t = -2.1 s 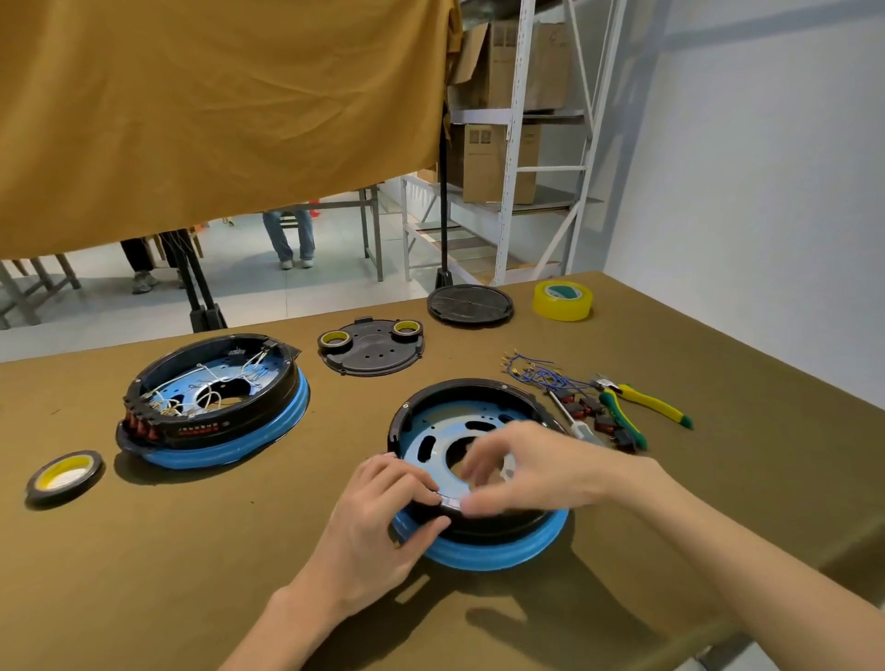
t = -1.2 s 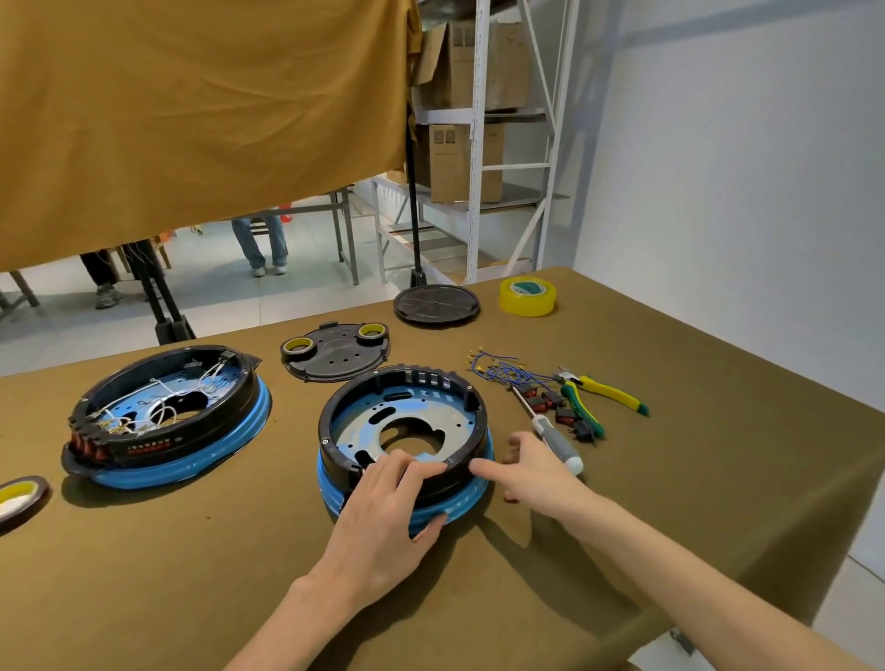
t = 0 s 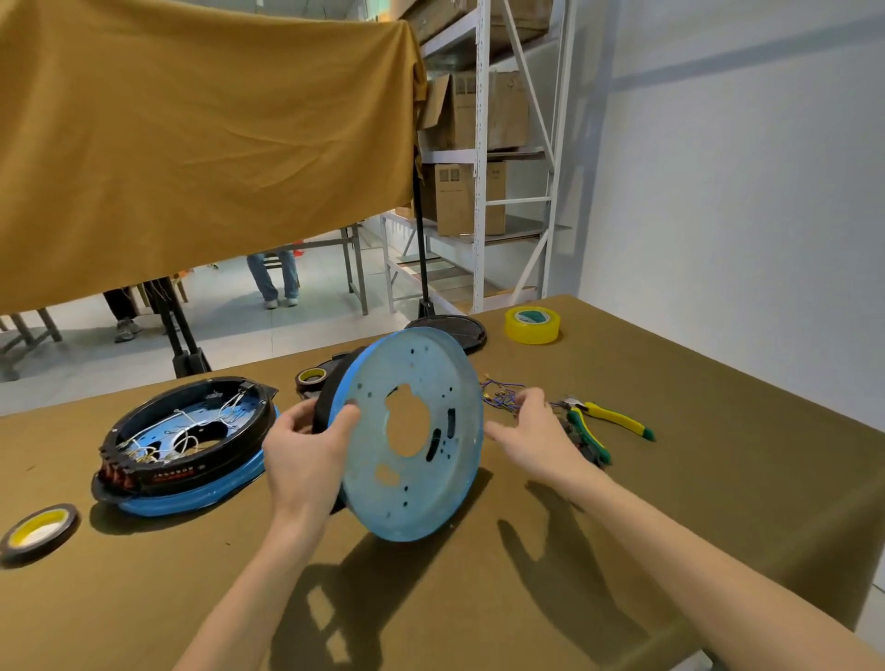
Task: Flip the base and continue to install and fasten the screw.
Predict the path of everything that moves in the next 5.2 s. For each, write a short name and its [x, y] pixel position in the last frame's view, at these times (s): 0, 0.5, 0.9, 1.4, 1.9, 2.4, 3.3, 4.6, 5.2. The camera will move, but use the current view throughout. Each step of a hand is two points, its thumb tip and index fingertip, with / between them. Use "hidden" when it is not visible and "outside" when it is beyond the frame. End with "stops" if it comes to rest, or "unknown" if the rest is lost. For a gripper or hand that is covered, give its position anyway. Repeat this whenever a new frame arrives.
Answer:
round blue base with black ring, unwired: [401, 433] [442, 458] [434, 453] [427, 453] [426, 454] [431, 455] [457, 480] stops
grey-handled screwdriver: [535, 452] [535, 452] [535, 452] [546, 436] [555, 427] [535, 462] hidden hidden hidden
small metal screw: hidden hidden hidden hidden hidden [495, 391] [387, 497] [384, 510] [389, 510]
left hand: [356, 401]/[336, 396] [379, 482]/[375, 511] [378, 469]/[379, 512] [376, 471]/[382, 517] [375, 476]/[385, 522] [379, 485]/[388, 526] [384, 497]/[390, 538] stops
right hand: [481, 422]/[511, 403] [524, 423]/[513, 426] [538, 398]/[527, 415] [555, 440]/[562, 431] [567, 445]/[562, 444] [500, 391]/[497, 392] [385, 479]/[383, 481] [384, 500]/[384, 504] [386, 509]/[389, 499]

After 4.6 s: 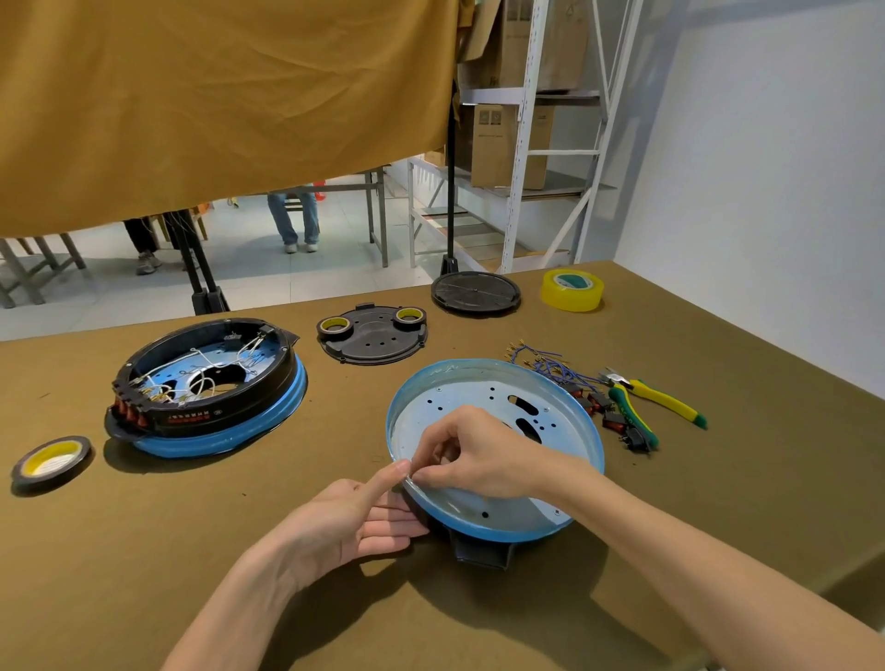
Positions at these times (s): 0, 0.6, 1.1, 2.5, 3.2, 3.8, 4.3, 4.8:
round blue base with black ring, unwired: [494, 452] [493, 453] [492, 454] [469, 443] [506, 465] [506, 466] [524, 480] [526, 482]
grey-handled screwdriver: hidden hidden hidden [618, 343] [464, 349] [457, 350] [432, 352] [429, 362]
small metal screw: [411, 477] [416, 478] [414, 479] [381, 419] [417, 431] [416, 433] [423, 450] [426, 455]
left hand: [416, 466]/[413, 503] [415, 466]/[413, 506] [413, 462]/[414, 506] [379, 419]/[379, 448] [415, 425]/[429, 455] [414, 426]/[432, 457] [423, 446]/[431, 472] [424, 451]/[432, 484]
right hand: [414, 469]/[413, 473] [415, 479]/[419, 468] [415, 472]/[417, 471] [631, 310]/[628, 351] [470, 297]/[477, 323] [463, 300]/[467, 322] [418, 305]/[425, 295] [405, 328]/[408, 304]

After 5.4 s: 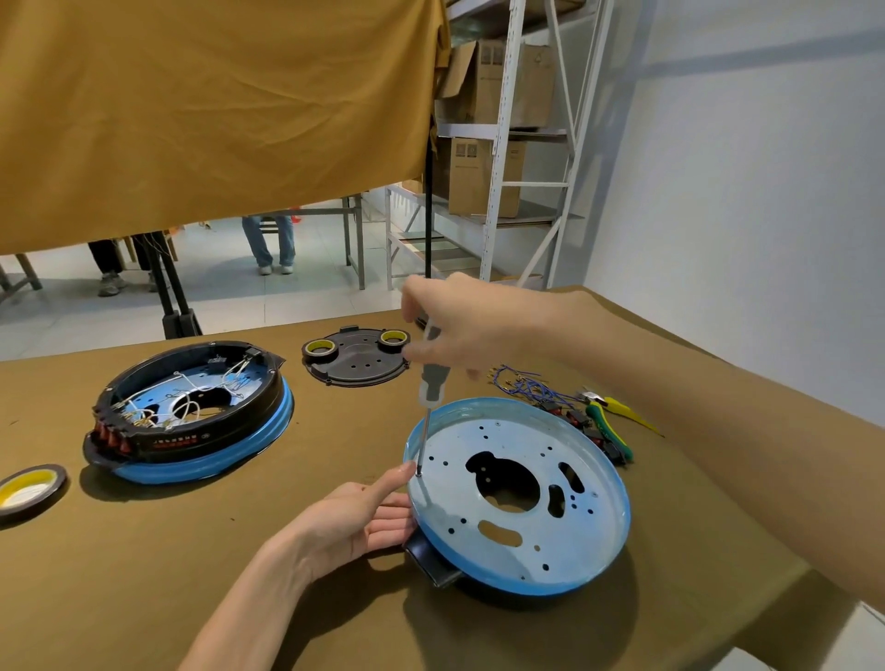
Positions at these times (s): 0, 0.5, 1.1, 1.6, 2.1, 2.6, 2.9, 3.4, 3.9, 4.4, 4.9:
right hand: [402, 346]/[416, 324] [428, 354]/[428, 317] [428, 347]/[420, 326] [414, 330]/[432, 308] [412, 342]/[425, 308] [426, 341]/[428, 312] [417, 341]/[431, 312] [409, 345]/[424, 310] [405, 343]/[417, 306] [407, 340]/[415, 305] [417, 350]/[412, 301]

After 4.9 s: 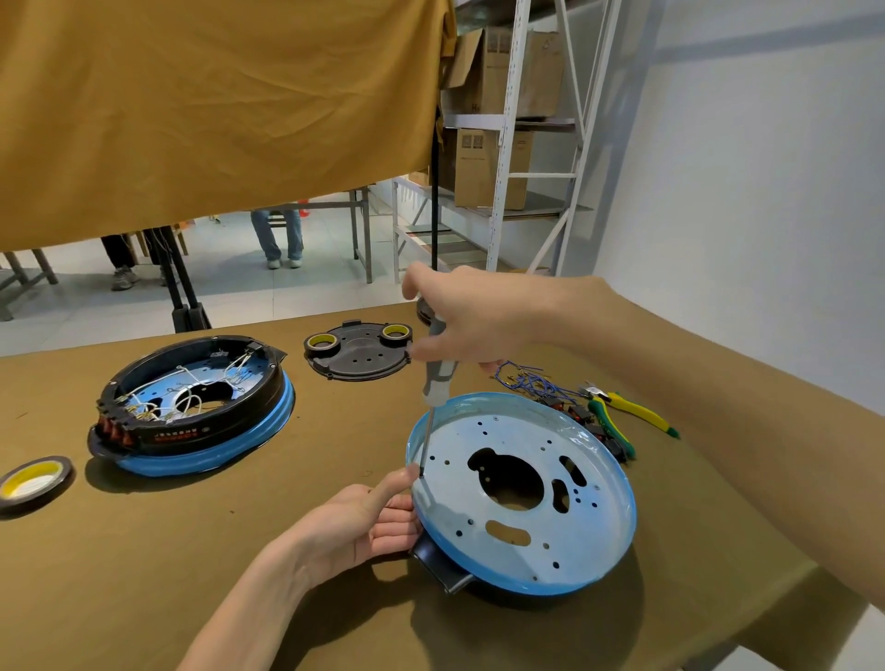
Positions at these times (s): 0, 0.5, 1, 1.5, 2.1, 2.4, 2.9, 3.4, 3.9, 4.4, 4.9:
right hand: [410, 346]/[407, 296] [415, 349]/[414, 307] [422, 367]/[411, 320] [414, 369]/[398, 315] [417, 367]/[408, 334] [418, 379]/[428, 373] [425, 398]/[429, 381] [428, 389]/[444, 375] [423, 388]/[427, 367] [419, 385]/[430, 367] [416, 381]/[433, 369]

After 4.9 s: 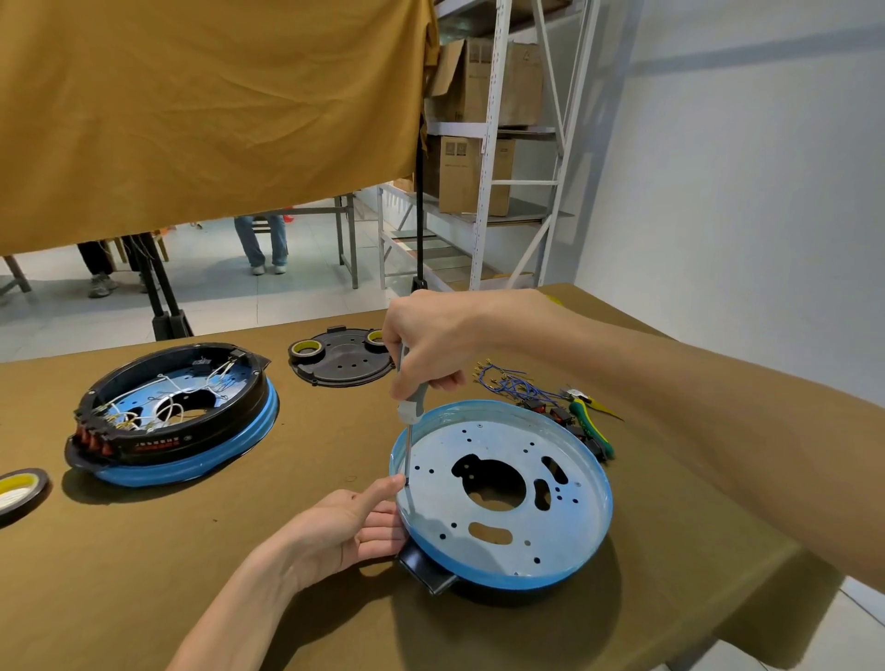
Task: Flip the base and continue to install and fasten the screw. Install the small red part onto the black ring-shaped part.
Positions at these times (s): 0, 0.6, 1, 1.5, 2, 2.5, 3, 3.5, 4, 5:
round blue base with black ring, unwired: [501, 497] [500, 496] [497, 489] [420, 404] [454, 454] [447, 471] [441, 473] [445, 493] [440, 502] [437, 506]
grey-handled screwdriver: [411, 398] [403, 403] [519, 335] [575, 449] [570, 456] [570, 456] [570, 456] [570, 456] [570, 456] hidden
left hand: [411, 481]/[410, 509] [411, 478]/[412, 510] [430, 471]/[414, 491] [383, 373]/[350, 340] [484, 543]/[497, 461] [439, 512]/[436, 495] [440, 526]/[434, 494] [510, 501]/[477, 520] [504, 507]/[503, 458] [459, 476]/[440, 435]
right hand: [398, 386]/[415, 373] [383, 385]/[413, 384] [514, 328]/[530, 329] [556, 447]/[574, 450] [537, 389]/[537, 392] [508, 433]/[502, 396] [481, 528]/[491, 514] [505, 443]/[501, 397] [508, 442]/[528, 432] [445, 417]/[447, 396]

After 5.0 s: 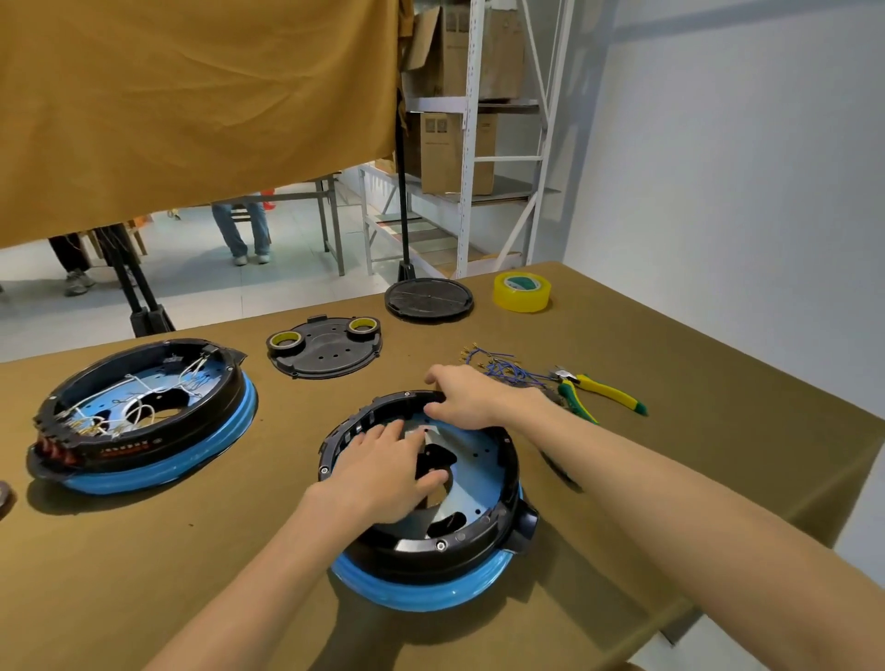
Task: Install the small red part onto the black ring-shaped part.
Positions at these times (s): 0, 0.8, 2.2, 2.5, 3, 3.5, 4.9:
round blue base with black ring, unwired: [423, 498] [463, 486] [449, 522] [445, 523] [431, 507] [432, 507] [445, 470]
left hand: [444, 467]/[425, 425] [388, 438]/[388, 408] [433, 474]/[427, 455] [427, 486]/[408, 447] [446, 461]/[439, 433] [463, 467]/[457, 434] [397, 436]/[418, 444]
right hand: [428, 406]/[430, 384] [507, 416]/[505, 393] [481, 435]/[480, 421] [416, 421]/[417, 411] [474, 415]/[482, 415] [474, 417]/[485, 414] [578, 427]/[560, 412]

